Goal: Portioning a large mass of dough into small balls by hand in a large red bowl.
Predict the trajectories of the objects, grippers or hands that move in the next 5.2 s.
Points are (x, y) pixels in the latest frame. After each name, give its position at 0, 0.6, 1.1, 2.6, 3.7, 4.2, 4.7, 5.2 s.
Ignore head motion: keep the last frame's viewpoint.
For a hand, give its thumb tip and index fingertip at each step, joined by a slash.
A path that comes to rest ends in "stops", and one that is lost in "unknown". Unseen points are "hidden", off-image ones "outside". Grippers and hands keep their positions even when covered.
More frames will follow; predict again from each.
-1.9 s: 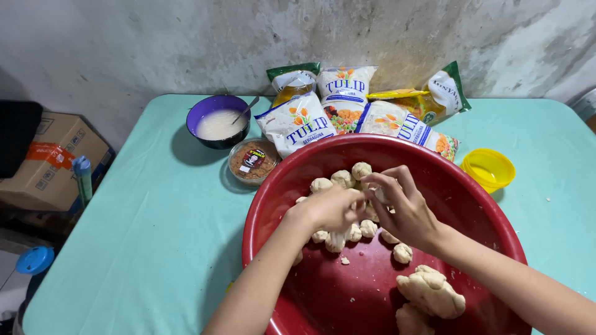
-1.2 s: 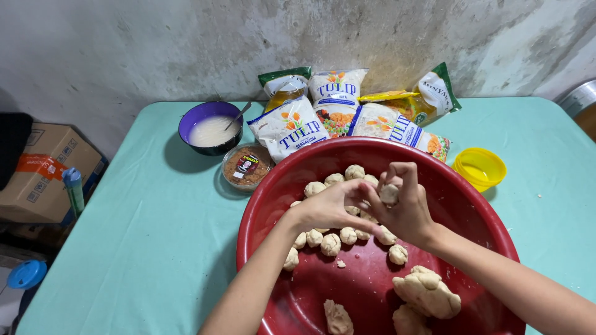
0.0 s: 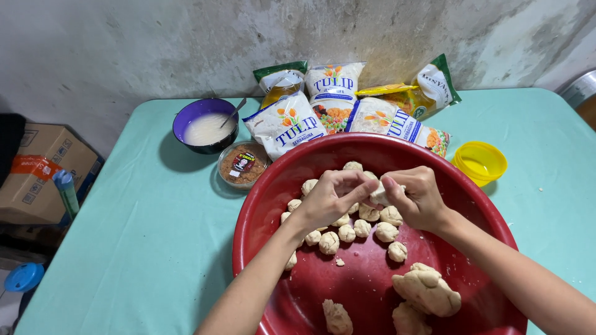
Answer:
small dough ball: (381, 193) (375, 185) (381, 188) (377, 192) (388, 191) (389, 204) (386, 208) (375, 200)
left hand: (382, 186)/(387, 191) (375, 185)/(370, 173) (367, 170)/(383, 171) (394, 213)/(365, 190) (385, 197)/(372, 215) (390, 210)/(361, 224) (388, 225)/(359, 222) (385, 218)/(360, 207)
right hand: (385, 178)/(399, 205) (389, 168)/(388, 201) (370, 192)/(389, 206) (385, 176)/(401, 205) (390, 173)/(404, 206) (363, 237)/(391, 219) (370, 209)/(394, 223) (368, 185)/(385, 213)

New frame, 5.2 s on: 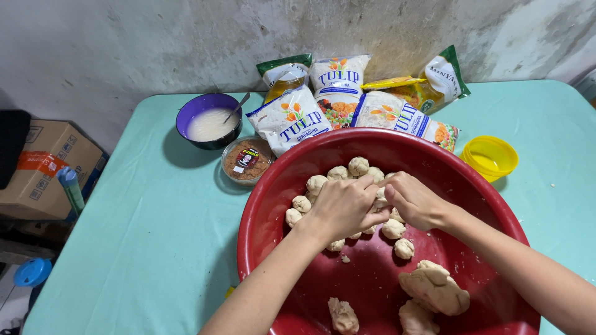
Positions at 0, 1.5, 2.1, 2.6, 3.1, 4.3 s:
small dough ball: (382, 196) (377, 180) (385, 184) (349, 171) (342, 171) hidden
left hand: (393, 214)/(366, 203) (371, 191)/(368, 186) (387, 194)/(383, 162) (351, 152)/(357, 167) (354, 152)/(368, 157) (355, 185)/(352, 183)
right hand: (376, 181)/(392, 210) (384, 168)/(373, 160) (397, 160)/(370, 149) (428, 137)/(395, 136) (408, 150)/(379, 151) (356, 201)/(360, 207)

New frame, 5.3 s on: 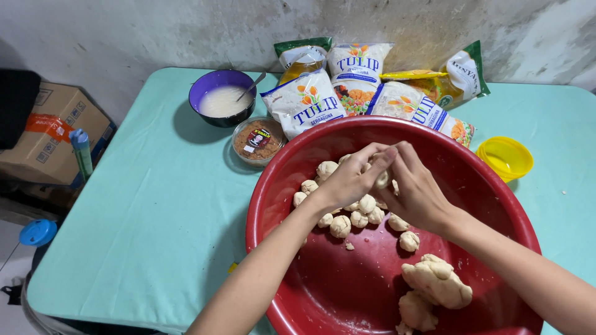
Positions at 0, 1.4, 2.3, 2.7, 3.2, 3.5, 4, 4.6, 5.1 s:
small piece of dough: (380, 177) (378, 166) (380, 162) (381, 157) (386, 155) (387, 164) (412, 168) (407, 163) (403, 159)
left hand: (396, 157)/(399, 155) (387, 166)/(369, 182) (384, 129)/(387, 175) (378, 130)/(376, 170) (366, 122)/(390, 137) (386, 135)/(400, 148) (385, 130)/(409, 187) (372, 134)/(389, 169) (387, 130)/(397, 151)
right hand: (374, 182)/(381, 158) (372, 181)/(379, 158) (383, 166)/(386, 163) (377, 168)/(386, 151) (381, 161)/(384, 146) (391, 149)/(383, 151) (392, 163)/(396, 158) (415, 146)/(393, 145) (406, 152)/(381, 123)

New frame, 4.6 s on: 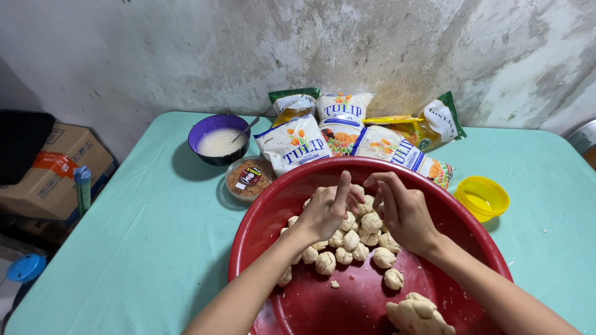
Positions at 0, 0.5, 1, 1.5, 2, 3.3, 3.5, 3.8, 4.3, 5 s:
small piece of dough: (376, 199) (371, 195) (341, 205) (340, 202) (341, 210) hidden hidden hidden hidden hidden
large mass of dough: (419, 316) (419, 316) (419, 316) (419, 316) (419, 316) (419, 316) (419, 316) (423, 318) (391, 319) (341, 320)
medium lump of dough: outside outside outside outside outside outside outside outside (390, 285) (380, 217)
left hand: (347, 172)/(367, 205) (360, 169)/(374, 188) (347, 166)/(352, 205) (327, 164)/(358, 184) (346, 172)/(359, 195) (361, 232)/(356, 220) (414, 318)/(414, 284) outside/(425, 309) outside/(408, 324) (382, 249)/(399, 198)
right hand: (387, 184)/(367, 182) (377, 189)/(358, 163) (397, 178)/(363, 157) (338, 222)/(337, 186) (337, 225)/(338, 203) (357, 220)/(371, 236) (366, 228)/(386, 236) (362, 222)/(383, 233) (359, 222)/(380, 233) (424, 183)/(404, 210)

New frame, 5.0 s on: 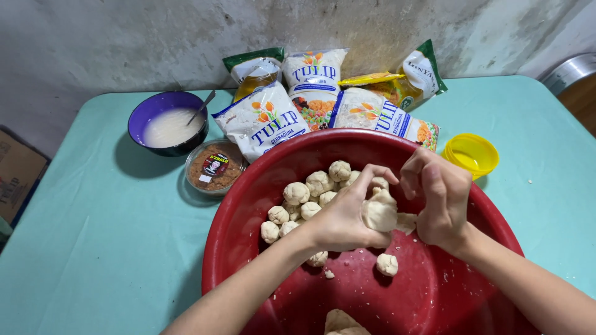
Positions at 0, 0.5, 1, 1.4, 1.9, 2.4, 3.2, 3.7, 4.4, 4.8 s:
medium lump of dough: (381, 212) (370, 195) (373, 214) (379, 216) (381, 228) (379, 215) (376, 230) (383, 270) (382, 334) (382, 334)
small piece of dough: hidden hidden hidden hidden hidden hidden (399, 203) (384, 173) (376, 163) (342, 172)
left hand: (383, 243)/(396, 180) (367, 213)/(373, 138) (371, 223)/(354, 220) (377, 232)/(354, 231) (374, 250)/(350, 246) (371, 237)/(357, 241) (383, 246)/(366, 247) (402, 327)/(368, 287) (395, 193)/(379, 179) (365, 170)/(363, 154)
right hand: (435, 165)/(407, 198) (350, 228)/(380, 214) (346, 244)/(386, 218) (367, 212)/(390, 235) (384, 218)/(411, 234) (358, 234)/(388, 199) (382, 191)/(399, 222) (389, 156)/(358, 159) (422, 137)/(364, 146) (377, 171)/(350, 137)

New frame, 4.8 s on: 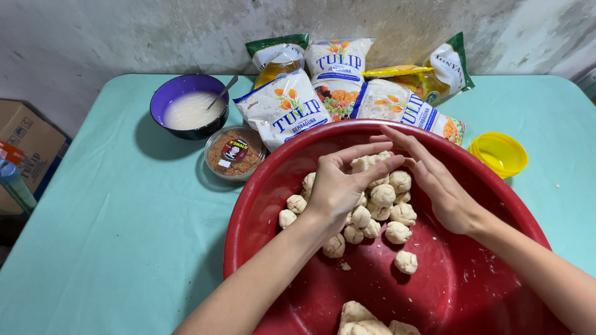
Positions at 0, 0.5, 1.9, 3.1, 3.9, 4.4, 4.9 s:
small piece of dough: (372, 164) (366, 169) (398, 178) (405, 186) (424, 193) (412, 183) (423, 175)
left hand: (399, 163)/(396, 146) (344, 123)/(351, 172) (387, 134)/(387, 165) (418, 203)/(409, 174) (430, 201)/(433, 188) (426, 198)/(425, 172) (438, 196)/(434, 177)
right hand: (414, 164)/(383, 128) (395, 174)/(369, 169) (391, 186)/(407, 165) (400, 201)/(398, 180) (391, 206)/(425, 215) (403, 198)/(397, 190) (387, 234)/(416, 191)

